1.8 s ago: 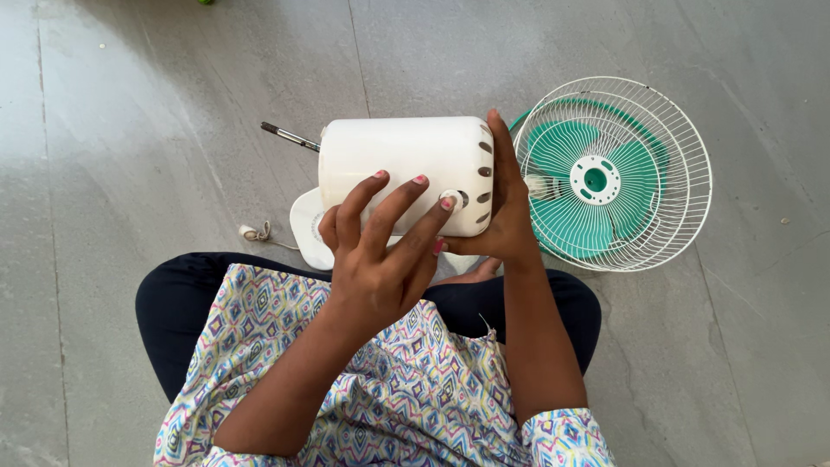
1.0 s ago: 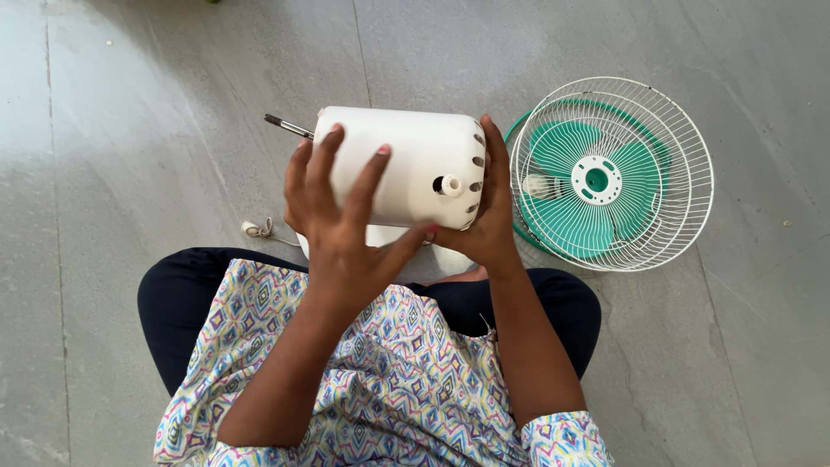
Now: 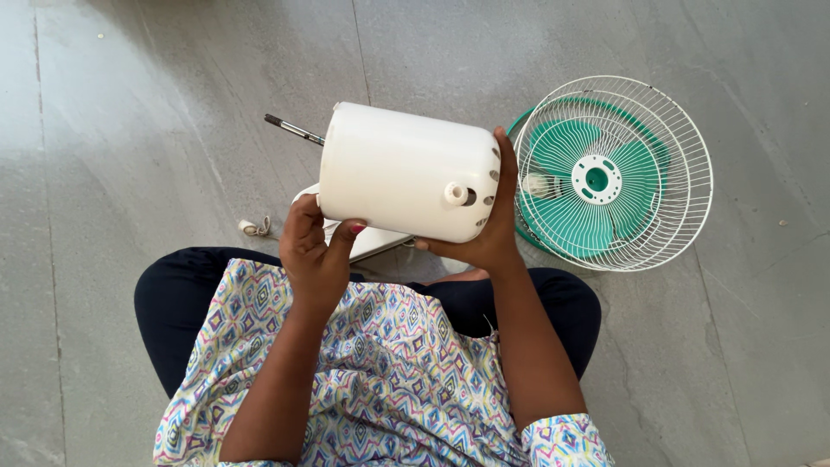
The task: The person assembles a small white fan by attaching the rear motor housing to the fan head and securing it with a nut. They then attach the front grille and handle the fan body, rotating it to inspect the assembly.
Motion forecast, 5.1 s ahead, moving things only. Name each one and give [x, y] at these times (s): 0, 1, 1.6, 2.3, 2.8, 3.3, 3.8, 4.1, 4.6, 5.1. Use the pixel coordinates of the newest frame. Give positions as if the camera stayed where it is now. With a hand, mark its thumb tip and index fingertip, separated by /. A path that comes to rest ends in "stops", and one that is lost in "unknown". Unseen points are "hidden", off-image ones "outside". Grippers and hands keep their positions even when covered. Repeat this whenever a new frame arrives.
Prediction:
white fan body with motor housing: [407, 174] [427, 174] [425, 188] [414, 171] [415, 170] [399, 168] [403, 170] [405, 171] [412, 175] [394, 177]
left hand: [362, 220]/[341, 203] [371, 217]/[358, 194] [363, 219]/[355, 212] [366, 212]/[293, 134] [359, 211]/[293, 154] [369, 212]/[297, 161] [363, 222]/[329, 201] [363, 224]/[333, 211] [356, 226]/[338, 211] [383, 262]/[350, 221]

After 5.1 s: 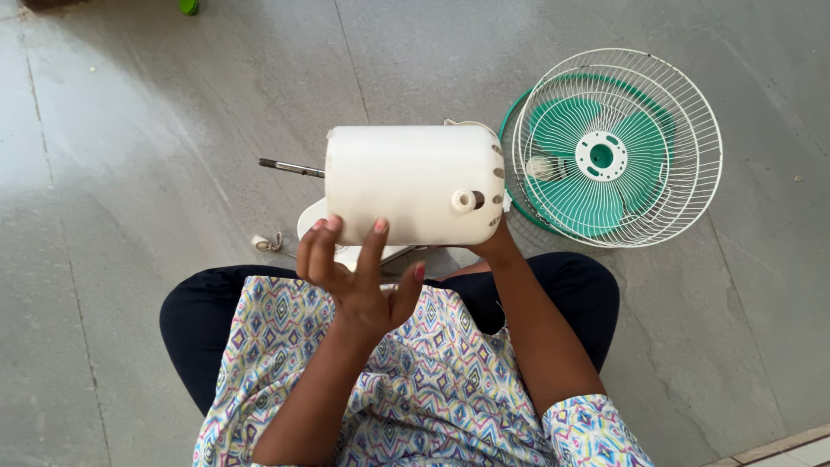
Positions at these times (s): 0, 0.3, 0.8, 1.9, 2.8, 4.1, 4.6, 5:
left hand: [415, 262]/[378, 225] [450, 242]/[447, 197] [453, 239]/[452, 202] [451, 212]/[432, 142] [452, 209]/[439, 169] [470, 231]/[445, 175] [472, 231]/[456, 180] [455, 218]/[441, 173]

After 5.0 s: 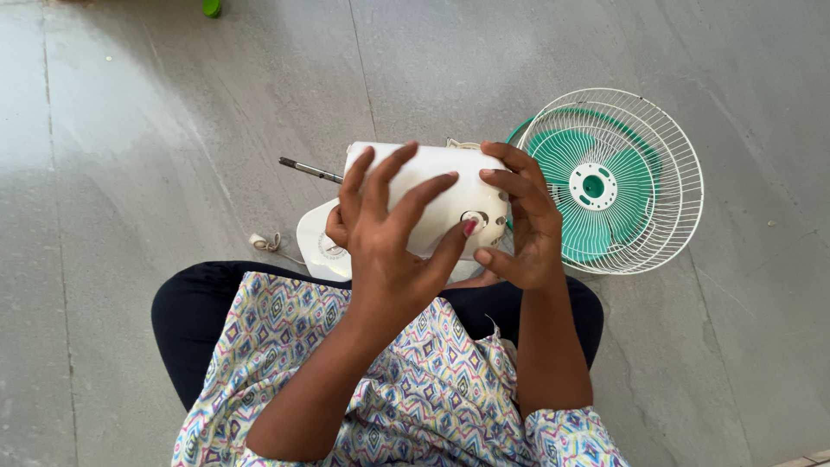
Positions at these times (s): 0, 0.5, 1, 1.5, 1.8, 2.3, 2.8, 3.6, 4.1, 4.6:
white fan body with motor housing: [425, 197] [423, 198] [426, 198] [427, 196] [433, 191] [421, 194] [424, 198] [423, 197] [411, 157] [402, 120]
left hand: [456, 228]/[447, 182] [390, 239]/[345, 210] [403, 238]/[361, 224] [405, 238]/[362, 219] [417, 237]/[358, 209] [477, 254]/[468, 211] [469, 256]/[469, 213] [447, 249]/[426, 184] [401, 190]/[419, 89] [396, 144]/[392, 40]
right hand: [476, 251]/[487, 177] [472, 219]/[487, 174] [475, 210]/[490, 164] [474, 206]/[488, 162] [491, 222]/[500, 136] [455, 251]/[491, 149] [448, 263]/[493, 147] [482, 267]/[482, 147] [461, 206]/[481, 122] [421, 184]/[448, 126]

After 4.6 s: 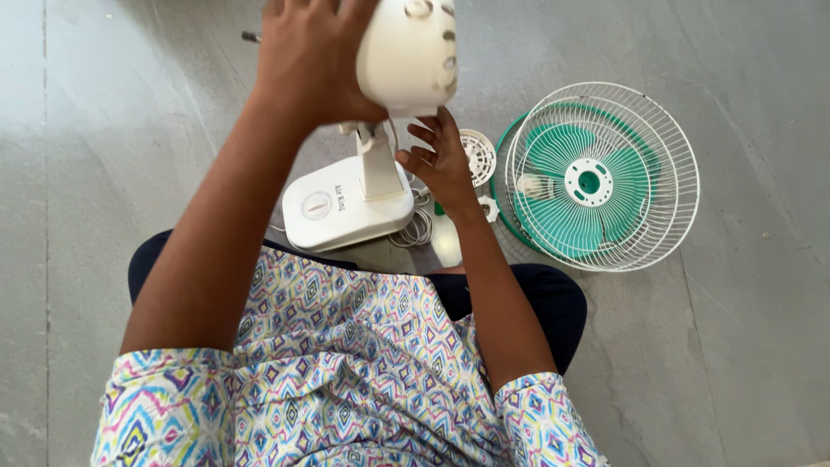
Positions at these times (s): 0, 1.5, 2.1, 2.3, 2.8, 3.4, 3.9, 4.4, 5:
white fan body with motor housing: [383, 84] [409, 189] [428, 192] [442, 182] [449, 176] [440, 178] [420, 153] [411, 144] [357, 117]
left hand: [376, 111]/outside [397, 236]/[382, 157] [399, 234]/[383, 163] [395, 227]/[360, 174] [374, 219]/[371, 205] [367, 219]/[362, 203] [423, 196]/[389, 125] [463, 184]/[520, 80] [348, 171]/[322, 1]
right hand: [401, 158]/[433, 103] [376, 241]/[379, 124] [427, 245]/[418, 119] [457, 239]/[466, 116] [482, 220]/[490, 172] [491, 234]/[489, 175] [402, 200]/[419, 158] [415, 168]/[416, 144] [393, 183]/[420, 148]

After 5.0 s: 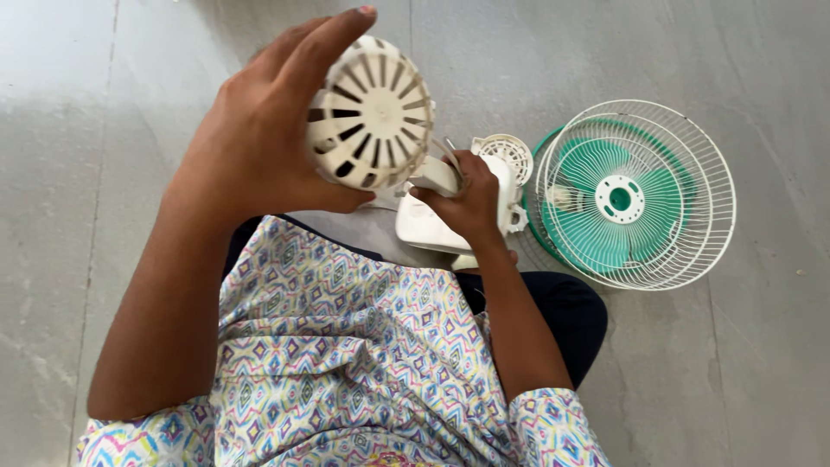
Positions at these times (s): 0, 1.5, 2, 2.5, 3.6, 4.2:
white fan body with motor housing: [383, 130] [380, 169] [378, 172] [387, 170] [365, 163] [367, 170]
left hand: [365, 190]/[357, 22] [324, 210]/[278, 133] [314, 183]/[305, 172] [309, 152]/[296, 173] [313, 196]/[294, 144] [320, 204]/[292, 143]
right hand: [412, 194]/[444, 162] [425, 188]/[439, 163] [419, 187]/[426, 151] [362, 226]/[376, 181] [387, 201]/[398, 144] [458, 210]/[470, 177]

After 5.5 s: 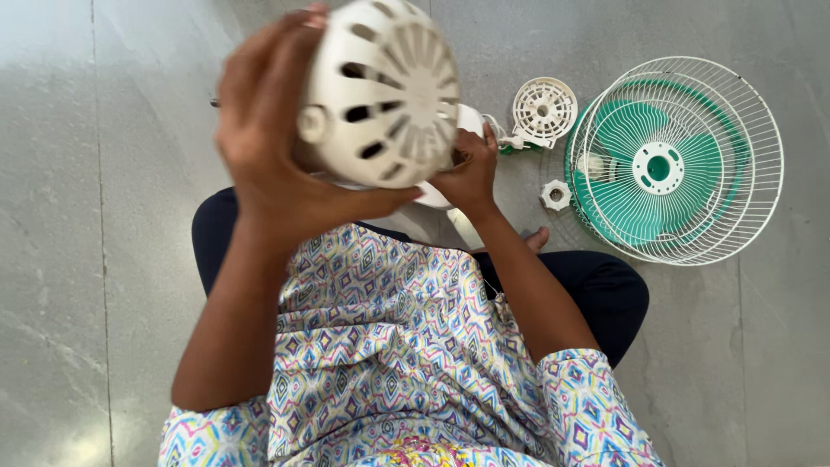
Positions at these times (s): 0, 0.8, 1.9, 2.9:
white fan body with motor housing: [383, 110] [451, 127] [477, 133] [479, 135]
left hand: [413, 173]/[319, 31] [524, 198]/[520, 80] [519, 200]/[542, 104] [491, 177]/[551, 107]
right hand: [414, 167]/[431, 141] [427, 174]/[436, 147] [532, 185]/[562, 83] [520, 179]/[557, 93]

